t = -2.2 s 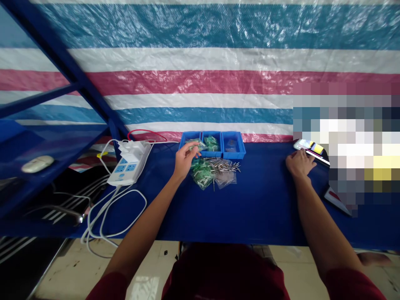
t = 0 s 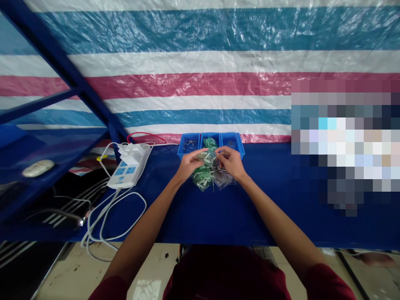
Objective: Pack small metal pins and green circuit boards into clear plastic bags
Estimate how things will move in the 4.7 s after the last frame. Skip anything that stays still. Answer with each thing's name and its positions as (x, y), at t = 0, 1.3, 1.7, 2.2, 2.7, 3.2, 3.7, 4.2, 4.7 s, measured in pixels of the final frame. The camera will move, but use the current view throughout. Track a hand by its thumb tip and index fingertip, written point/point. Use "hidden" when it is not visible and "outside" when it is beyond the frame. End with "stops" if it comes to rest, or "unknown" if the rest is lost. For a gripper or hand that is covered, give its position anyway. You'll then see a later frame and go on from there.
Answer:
clear bag of green circuit boards: (209, 157) (208, 146) stops
left hand: (205, 162)/(208, 151) (204, 145)/(202, 146) (206, 145)/(207, 145) (204, 158)/(206, 158) (211, 163)/(212, 163) (208, 162)/(210, 163) (209, 161)/(210, 162) (203, 155)/(205, 157) (211, 162)/(209, 163)
right hand: (216, 154)/(214, 154) (222, 154)/(219, 151) (221, 161)/(220, 162) (218, 167)/(219, 169) (215, 163)/(215, 164) (215, 160)/(213, 161) (213, 161)/(213, 167) (216, 158)/(218, 168) (213, 162)/(211, 163)

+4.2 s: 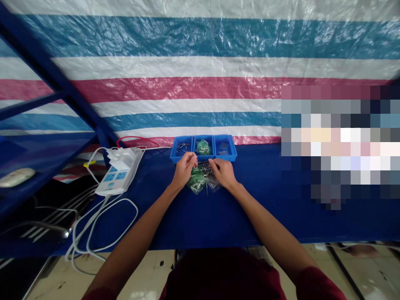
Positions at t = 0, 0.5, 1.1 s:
left hand: (196, 157)/(198, 160) (204, 164)/(203, 166) (202, 162)/(200, 170)
right hand: (209, 160)/(211, 171) (206, 164)/(204, 165) (207, 164)/(206, 166)

